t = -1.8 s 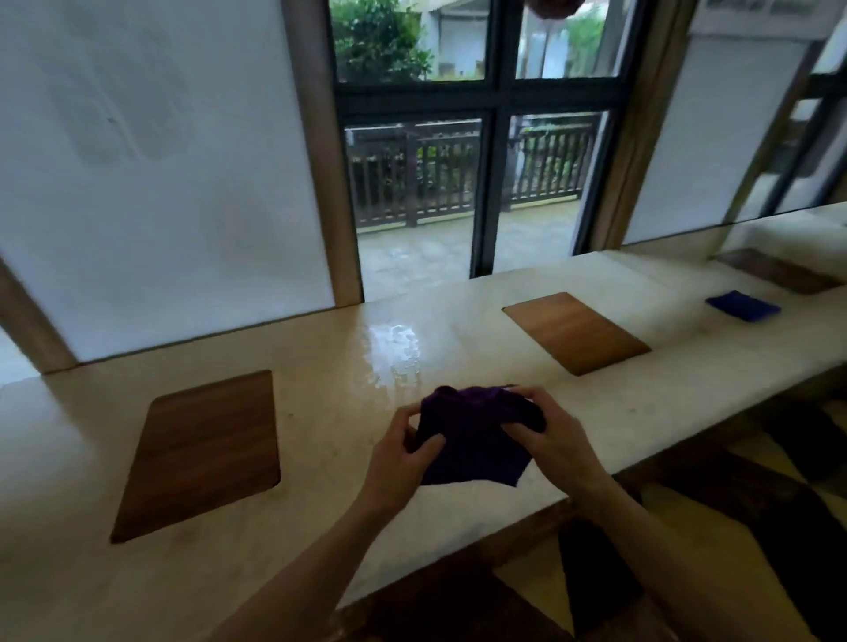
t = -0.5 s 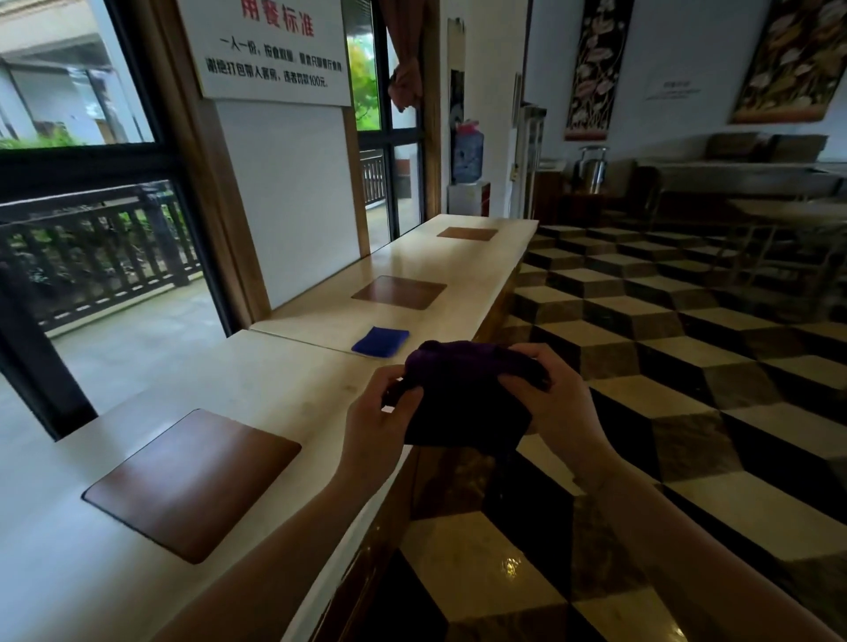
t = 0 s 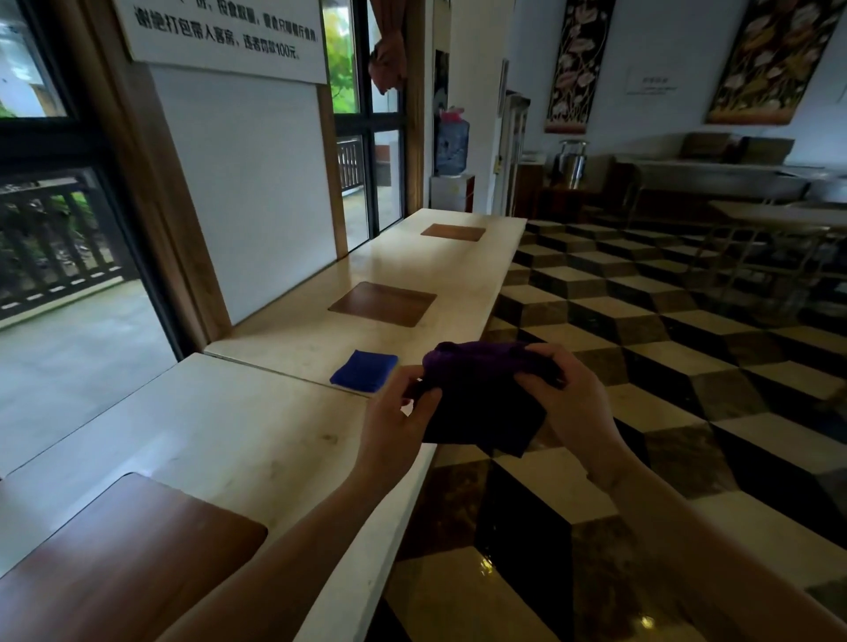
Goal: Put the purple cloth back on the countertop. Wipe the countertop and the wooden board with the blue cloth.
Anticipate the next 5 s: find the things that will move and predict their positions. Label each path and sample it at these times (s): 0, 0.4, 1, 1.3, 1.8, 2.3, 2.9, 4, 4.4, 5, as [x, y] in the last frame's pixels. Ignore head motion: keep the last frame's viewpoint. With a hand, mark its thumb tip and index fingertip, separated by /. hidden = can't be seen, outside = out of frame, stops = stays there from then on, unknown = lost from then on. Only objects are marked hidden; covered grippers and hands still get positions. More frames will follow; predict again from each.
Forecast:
purple cloth: [484, 394] [509, 328] [491, 278] [462, 270] [411, 279] [407, 317] [424, 382] stops
blue cloth: [364, 371] [364, 371] [364, 371] [364, 371] [364, 371] [364, 371] [364, 371] [372, 342] [366, 294] [373, 326]
left hand: [431, 391]/[436, 373] [473, 324]/[474, 311] [464, 279]/[466, 270] [437, 269]/[439, 261] [391, 287]/[386, 285] [393, 324]/[388, 321] [411, 390]/[406, 391] [356, 337]/[350, 333] [359, 285]/[357, 277] [358, 321]/[357, 307]
right hand: [520, 367]/[521, 350] [535, 309]/[534, 295] [509, 262]/[507, 250] [472, 253]/[469, 244] [412, 264]/[407, 257] [397, 303]/[391, 302] [411, 364]/[402, 364] [377, 316]/[370, 316] [377, 268]/[371, 265] [383, 293]/[376, 290]

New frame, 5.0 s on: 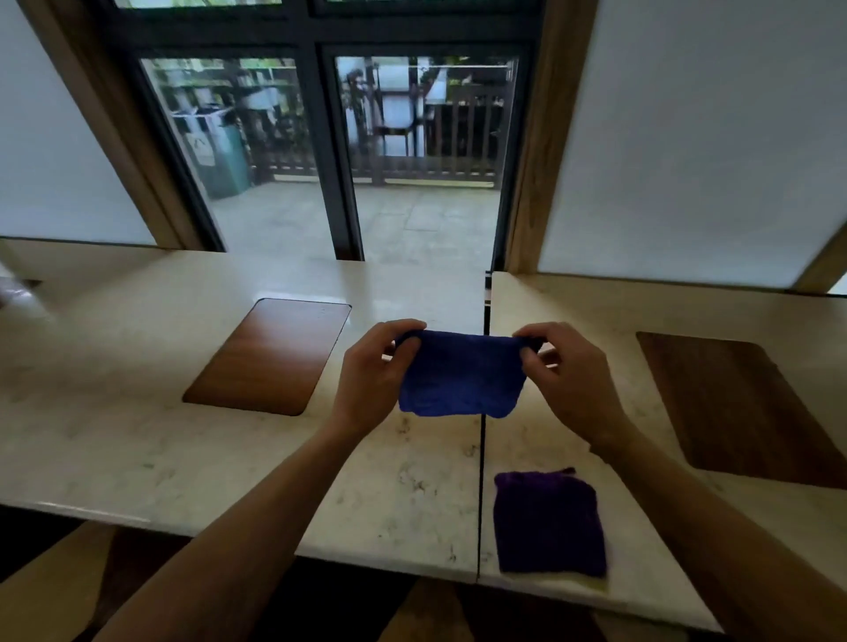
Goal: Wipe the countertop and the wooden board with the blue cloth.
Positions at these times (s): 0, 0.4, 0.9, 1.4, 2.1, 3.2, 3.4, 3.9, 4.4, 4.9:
blue cloth: [462, 373] [412, 435] [415, 504] [409, 504] [424, 456] [426, 281] [411, 315] [354, 508] [383, 351] [392, 271]
left hand: [407, 343]/[421, 326] [362, 393]/[379, 380] [373, 462]/[385, 452] [380, 450]/[383, 439] [311, 363]/[304, 348] [311, 363]/[302, 346] [312, 359]/[303, 343] [312, 357]/[306, 340] [296, 346]/[299, 326] [297, 354]/[300, 334]
right hand: [525, 351]/[514, 337] [481, 415]/[474, 397] [477, 477]/[470, 460] [420, 484]/[430, 461] [397, 452]/[421, 426] [406, 282]/[411, 271] [390, 316]/[394, 300] [326, 504]/[355, 481] [363, 344]/[382, 330] [371, 271]/[381, 262]

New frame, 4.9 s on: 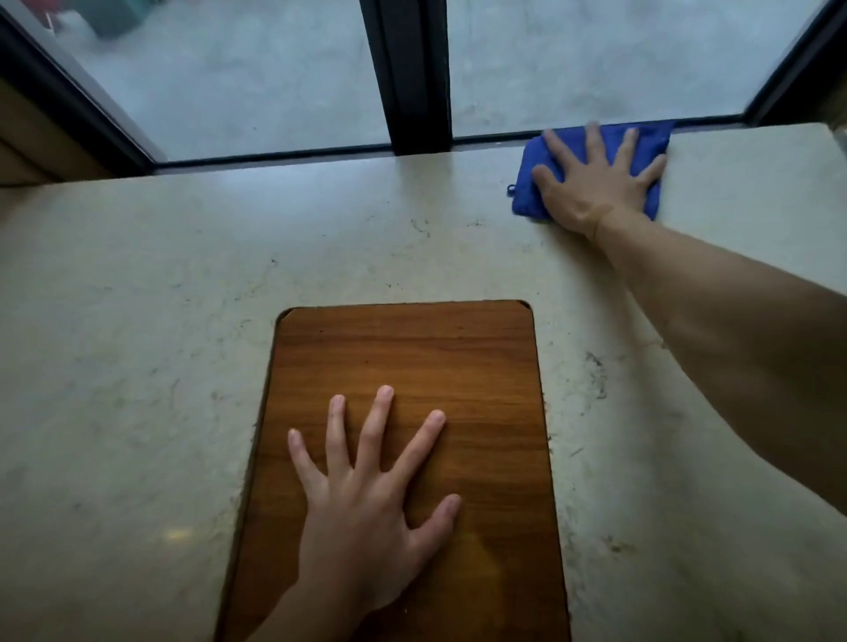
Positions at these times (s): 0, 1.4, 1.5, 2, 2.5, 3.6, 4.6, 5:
blue cloth: [590, 169] [499, 616] [512, 448] [461, 181] [388, 590] [387, 275] outside outside
left hand: [455, 493]/[432, 414] [222, 500]/[228, 427] [225, 501]/[232, 431] [236, 510]/[235, 434] [201, 536]/[208, 449] [93, 455]/[101, 390] [21, 508]/[46, 452] outside
right hand: [537, 178]/[546, 144] [435, 555]/[472, 486] [455, 422]/[485, 368] [416, 188]/[421, 156] [331, 585]/[332, 509] [342, 245]/[373, 209] outside outside

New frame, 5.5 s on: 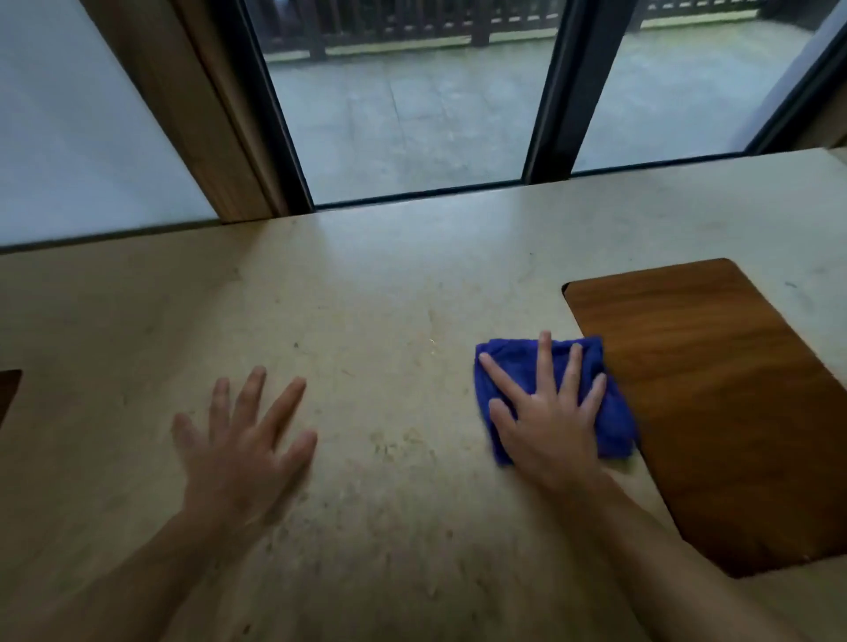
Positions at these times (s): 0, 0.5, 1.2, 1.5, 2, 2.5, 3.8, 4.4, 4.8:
blue cloth: [552, 400] [476, 217] outside outside [436, 446] [382, 229] outside [369, 250] [290, 301]
left hand: [305, 431]/[295, 381] [311, 450]/[301, 395] [290, 462]/[278, 411] [233, 477]/[229, 427] [225, 468]/[227, 414] [230, 477]/[228, 416] [177, 465]/[184, 411] stops
right hand: [496, 399]/[494, 351] [437, 220]/[439, 196] outside outside [382, 432]/[402, 386] [340, 233]/[346, 210] outside/[305, 640] [323, 242]/[348, 219] [248, 313]/[244, 283]

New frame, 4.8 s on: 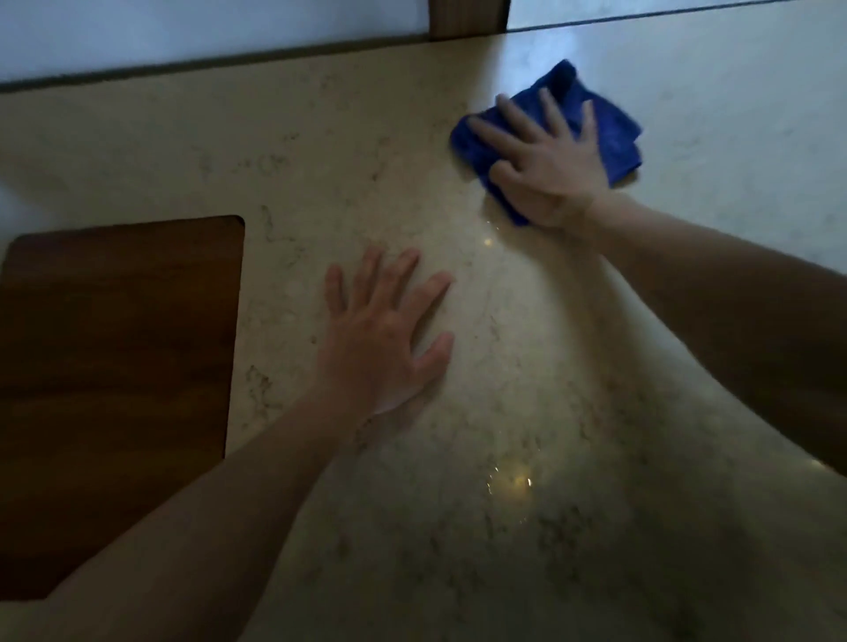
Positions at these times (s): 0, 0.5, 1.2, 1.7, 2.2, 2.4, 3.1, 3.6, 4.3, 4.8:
blue cloth: [549, 143] outside [505, 404] [481, 79] [421, 272] [442, 524] outside [428, 120] [276, 424] outside
left hand: [444, 337]/[436, 277] [375, 372]/[367, 331] [264, 358]/[264, 294] [274, 363]/[265, 295] [269, 364]/[265, 296] [260, 401]/[262, 338] [127, 380]/[124, 321] [135, 381]/[134, 324] [133, 421]/[115, 363] outside
right hand: [496, 156]/[480, 116] outside [429, 372]/[468, 318] [413, 79]/[436, 47] [366, 298]/[348, 248] [390, 570]/[358, 500] outside/[330, 572] [359, 109]/[383, 76] [223, 476]/[193, 424] outside

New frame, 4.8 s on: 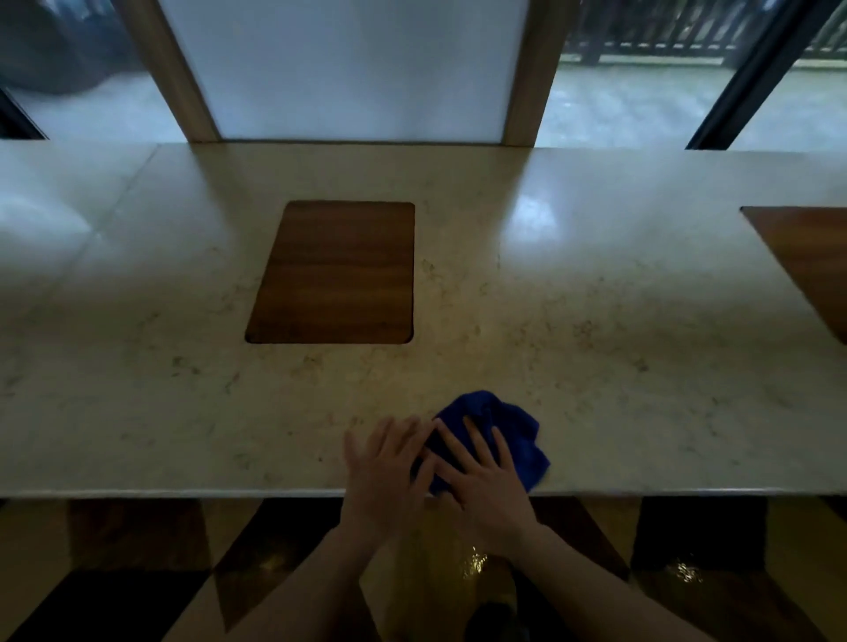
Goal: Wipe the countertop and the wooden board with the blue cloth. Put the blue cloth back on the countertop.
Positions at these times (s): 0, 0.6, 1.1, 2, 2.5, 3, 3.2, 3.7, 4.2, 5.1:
blue cloth: [482, 443] [472, 460] [601, 417] hidden outside outside outside outside outside outside
left hand: [429, 464]/[426, 433] [436, 449]/[440, 427] [546, 382]/[579, 368] unknown
right hand: [434, 501]/[424, 461] [489, 439]/[474, 399] [646, 432]/[655, 389] unknown

